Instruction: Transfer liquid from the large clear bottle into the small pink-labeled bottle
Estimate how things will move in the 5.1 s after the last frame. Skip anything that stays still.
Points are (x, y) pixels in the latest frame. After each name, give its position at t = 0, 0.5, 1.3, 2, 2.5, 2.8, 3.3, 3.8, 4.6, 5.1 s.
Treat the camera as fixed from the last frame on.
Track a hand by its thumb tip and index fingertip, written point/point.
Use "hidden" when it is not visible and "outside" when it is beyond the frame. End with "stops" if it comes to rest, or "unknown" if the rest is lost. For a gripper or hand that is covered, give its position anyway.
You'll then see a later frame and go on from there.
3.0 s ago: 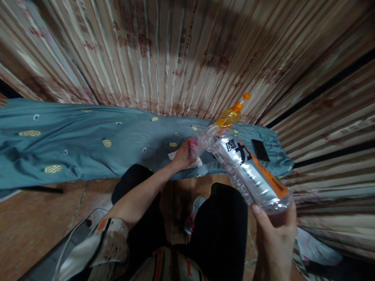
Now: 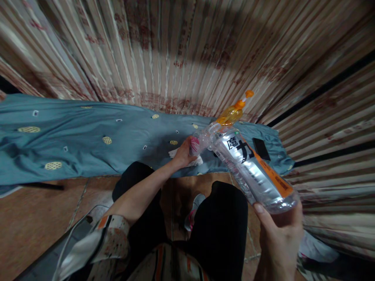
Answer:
large clear bottle with silver and orange label: (254, 170) (254, 170) (254, 170) (254, 170) (254, 170) (254, 170) (253, 170) (248, 171) (244, 174) (246, 174)
right hand: (246, 196)/(279, 182) (245, 196)/(278, 182) (247, 196)/(279, 182) (246, 197)/(278, 182) (247, 196)/(278, 182) (245, 196)/(278, 182) (244, 197)/(277, 182) (241, 197)/(277, 182) (240, 196)/(263, 190) (242, 196)/(269, 186)

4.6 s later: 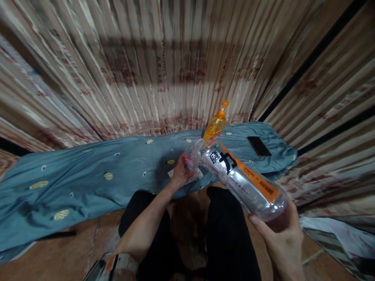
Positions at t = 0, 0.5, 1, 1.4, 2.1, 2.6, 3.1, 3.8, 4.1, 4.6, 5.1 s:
right hand: (243, 206)/(268, 192) (244, 205)/(272, 187) (245, 205)/(273, 188) (248, 207)/(274, 188) (247, 206)/(275, 186) (248, 205)/(275, 186) (247, 205)/(274, 186) (246, 206)/(274, 187) (245, 206)/(273, 186) stops

